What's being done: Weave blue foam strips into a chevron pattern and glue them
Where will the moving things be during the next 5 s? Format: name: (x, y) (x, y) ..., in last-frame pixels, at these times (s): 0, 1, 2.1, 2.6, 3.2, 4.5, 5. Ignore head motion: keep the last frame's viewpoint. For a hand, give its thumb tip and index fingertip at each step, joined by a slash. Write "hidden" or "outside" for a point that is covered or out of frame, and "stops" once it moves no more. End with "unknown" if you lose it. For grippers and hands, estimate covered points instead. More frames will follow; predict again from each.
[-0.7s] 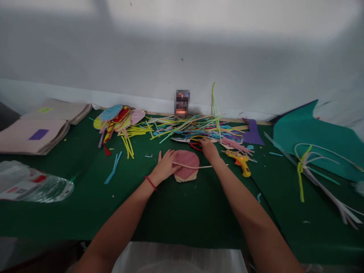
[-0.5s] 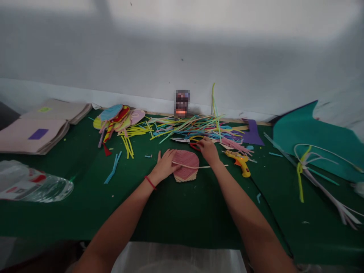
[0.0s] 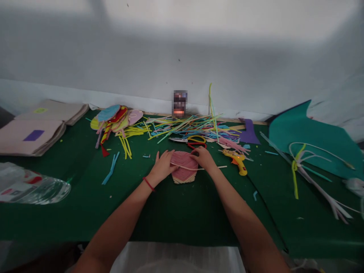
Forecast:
thin black strip: hidden hidden (309, 181) (259, 170) (188, 154) (193, 147) (194, 156)
left hand: (177, 166)/(176, 151) (175, 156)/(175, 151) (173, 154)/(172, 150) (173, 154)/(173, 150) (179, 157)/(181, 150) (162, 146)/(161, 146) (179, 157)/(177, 152)
right hand: (190, 155)/(191, 154) (258, 165)/(255, 166) (315, 188)/(315, 186) unknown

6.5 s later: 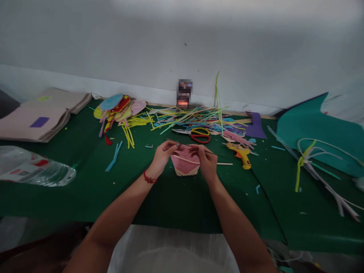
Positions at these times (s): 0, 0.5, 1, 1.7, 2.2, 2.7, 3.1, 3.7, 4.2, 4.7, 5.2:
left hand: (178, 145)/(178, 146) (180, 145)/(182, 145) (178, 144)/(179, 147) (182, 148)/(185, 150) (184, 154)/(188, 152) (188, 157)/(193, 167) (191, 161)/(184, 168) (190, 161)/(186, 168) stops
right hand: (199, 146)/(190, 147) (198, 147)/(189, 148) (196, 149)/(188, 148) (203, 141)/(197, 147) (203, 141)/(199, 148) (200, 143)/(196, 153) stops

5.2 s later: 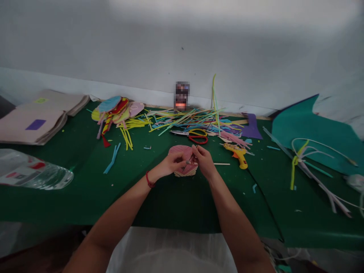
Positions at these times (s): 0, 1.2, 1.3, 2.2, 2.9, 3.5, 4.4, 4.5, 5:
thin black strip: (193, 153) (206, 146) (206, 146) (206, 145) (208, 145) (210, 145) (211, 146) (213, 146) (209, 147)
left hand: (191, 162)/(185, 166) (185, 156)/(186, 155) (184, 154)/(188, 151) (182, 155)/(183, 156) (181, 152)/(181, 156) (182, 152)/(181, 156) (180, 151)/(179, 154) (184, 154)/(183, 158) (179, 150)/(178, 153)
right hand: (193, 147)/(193, 155) (208, 142)/(202, 145) (209, 141)/(203, 145) (205, 142)/(201, 148) (210, 141)/(204, 146) (213, 141)/(206, 146) (213, 141)/(207, 147) (214, 142)/(208, 146) (211, 139)/(207, 147)

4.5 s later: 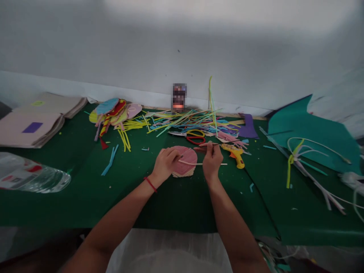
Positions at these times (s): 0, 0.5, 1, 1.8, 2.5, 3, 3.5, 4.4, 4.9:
thin black strip: (209, 146) (206, 148) (215, 147) (218, 142) (204, 145) (204, 145) (201, 145) (205, 145) (210, 144)
left hand: (181, 155)/(180, 159) (176, 151)/(175, 154) (185, 158)/(182, 162) (167, 141)/(169, 146) (182, 157)/(183, 153) (183, 157)/(181, 152) (182, 160)/(182, 154) (184, 164)/(182, 158) (182, 156)/(180, 153)
right hand: (210, 142)/(204, 146) (208, 140)/(204, 148) (219, 140)/(213, 144) (217, 139)/(211, 144) (205, 143)/(199, 147) (204, 143)/(199, 148) (200, 143)/(196, 149) (204, 141)/(200, 148) (203, 144)/(198, 148)

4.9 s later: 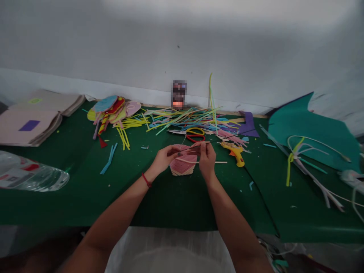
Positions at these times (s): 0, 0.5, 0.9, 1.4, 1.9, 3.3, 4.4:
thin black strip: (209, 143) (224, 143) (224, 145) (223, 149) (221, 154) (213, 146) (212, 150)
right hand: (203, 142)/(197, 146) (198, 146)/(193, 149) (197, 148)/(192, 151) (194, 150)/(189, 152) (192, 152)/(187, 153) (201, 145)/(195, 148) (200, 148)/(194, 150)

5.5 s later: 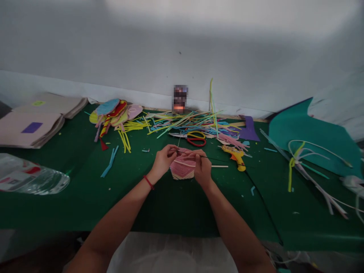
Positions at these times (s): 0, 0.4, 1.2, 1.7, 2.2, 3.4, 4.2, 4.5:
thin black strip: (214, 159) (216, 149) (215, 149) (216, 151) (219, 149) (217, 148) (197, 145) (199, 142)
left hand: (177, 153)/(178, 149) (177, 152)/(177, 149) (177, 154)/(177, 147) (175, 154)/(176, 148) (172, 147)/(171, 142) (165, 142)/(161, 149) (179, 152)/(177, 158) (176, 147)/(177, 156)
right hand: (197, 155)/(191, 156) (204, 146)/(199, 149) (203, 147)/(195, 150) (199, 150)/(192, 151) (213, 147)/(206, 149) (209, 145)/(202, 148) (186, 152)/(187, 156) (186, 153)/(188, 158)

